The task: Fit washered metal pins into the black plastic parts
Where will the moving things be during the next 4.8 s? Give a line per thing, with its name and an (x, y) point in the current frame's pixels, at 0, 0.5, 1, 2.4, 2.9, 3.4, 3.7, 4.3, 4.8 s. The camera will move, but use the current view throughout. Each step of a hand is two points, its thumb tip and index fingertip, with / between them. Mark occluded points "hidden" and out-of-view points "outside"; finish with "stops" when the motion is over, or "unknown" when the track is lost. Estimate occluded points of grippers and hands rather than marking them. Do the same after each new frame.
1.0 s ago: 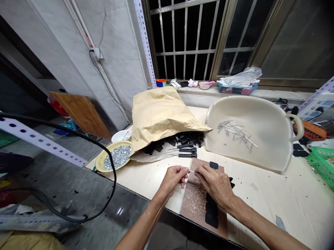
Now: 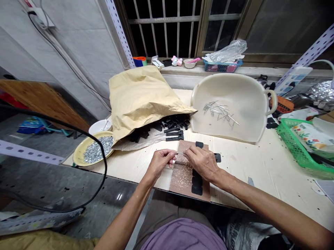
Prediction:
black plastic part with metal pin: (205, 156) (211, 157) (227, 165) (226, 161) hidden hidden hidden hidden hidden
black plastic part with metal pin: (174, 139) (174, 139) (174, 139) (174, 139) (174, 139) (174, 139) (173, 142) (202, 145) (198, 152)
left hand: (176, 152)/(177, 156) (183, 152)/(185, 154) (189, 161)/(190, 151) (187, 160)/(188, 151) (186, 161)/(188, 152) (162, 141)/(163, 140) (161, 142)/(162, 144) (165, 152)/(164, 155) (167, 147)/(167, 149)
right hand: (187, 154)/(187, 156) (195, 154)/(193, 154) (206, 164)/(204, 166) (206, 159)/(204, 161) unknown

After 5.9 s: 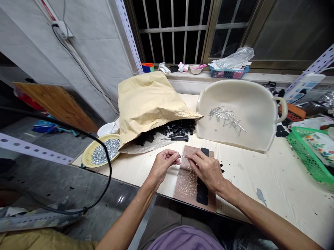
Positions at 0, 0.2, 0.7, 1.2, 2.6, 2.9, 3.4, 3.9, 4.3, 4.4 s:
black plastic part with metal pin: (208, 163) (208, 164) (208, 163) (206, 166) (236, 162) (234, 180) (233, 155) (226, 155) (220, 134) (221, 138)
left hand: (180, 154)/(179, 154) (182, 155)/(182, 154) (182, 153)/(182, 157) (183, 153)/(183, 157) (192, 157)/(192, 152) (193, 159)/(194, 153) (192, 158)/(193, 152) (191, 158)/(192, 152) stops
right hand: (191, 160)/(188, 157) (192, 160)/(191, 159) (191, 159)/(191, 159) (189, 159)/(190, 159) (212, 152)/(211, 153) (211, 171)/(209, 174) (213, 159)/(211, 161) (209, 148)/(208, 150) (212, 126)/(211, 131) (213, 131)/(212, 134)

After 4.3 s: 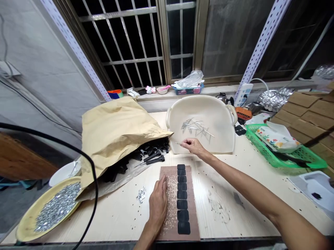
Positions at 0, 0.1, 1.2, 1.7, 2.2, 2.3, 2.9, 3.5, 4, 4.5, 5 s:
black plastic part with metal pin: (152, 156) (152, 156) (152, 156) (152, 156) (152, 156) (155, 160) (184, 166) (174, 162) (180, 177) (185, 178) (191, 182)
left hand: (165, 185)/(167, 176) (165, 185)/(167, 176) (159, 182)/(162, 175) (143, 168)/(143, 167) (140, 171)/(141, 174) (140, 173)/(141, 174) (136, 195)/(141, 191) (136, 191)/(138, 192) (133, 188)/(136, 186) (139, 188)/(144, 186) (147, 185)/(151, 189)

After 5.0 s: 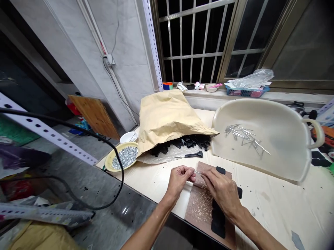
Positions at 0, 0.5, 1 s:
left hand: (193, 168)/(194, 173) (198, 169)/(198, 171) (205, 168)/(204, 171)
right hand: (203, 176)/(201, 176) (206, 175)/(205, 176) (212, 174)/(210, 175)

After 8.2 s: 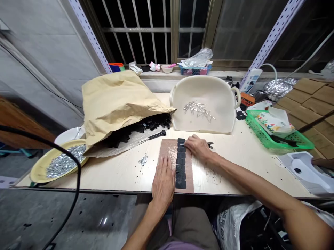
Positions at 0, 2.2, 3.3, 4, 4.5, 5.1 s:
black plastic part with metal pin: (157, 135) (157, 135) (137, 131) (180, 173) (177, 175) (188, 179)
left hand: (174, 171)/(171, 159) (132, 169)/(137, 165) (136, 165)/(139, 165) (135, 164)/(137, 166) (145, 166)/(146, 165) (157, 170)/(157, 166)
right hand: (186, 152)/(185, 154) (205, 176)/(200, 170) (132, 134)/(133, 135) (161, 171)/(154, 166) (157, 172)/(150, 164) (168, 174)/(164, 172)

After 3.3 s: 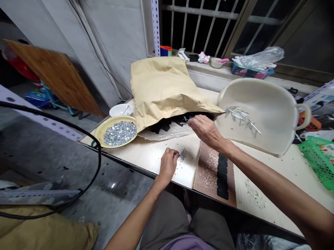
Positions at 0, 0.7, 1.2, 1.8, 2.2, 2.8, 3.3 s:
black plastic part with metal pin: (192, 123) (238, 181) (238, 183) (249, 191) (259, 198) (264, 196) (253, 188)
left hand: (177, 154)/(179, 155) (183, 154)/(182, 156) (212, 163)/(206, 161) (221, 171)/(214, 165) (229, 176)/(222, 175) (228, 173)/(220, 179) (225, 169)/(218, 175)
right hand: (191, 125)/(188, 126) (219, 172)/(211, 164) (218, 172)/(210, 162) (229, 178)/(221, 174) (236, 183)/(228, 180) (235, 182)/(230, 181) (233, 180)/(229, 175)

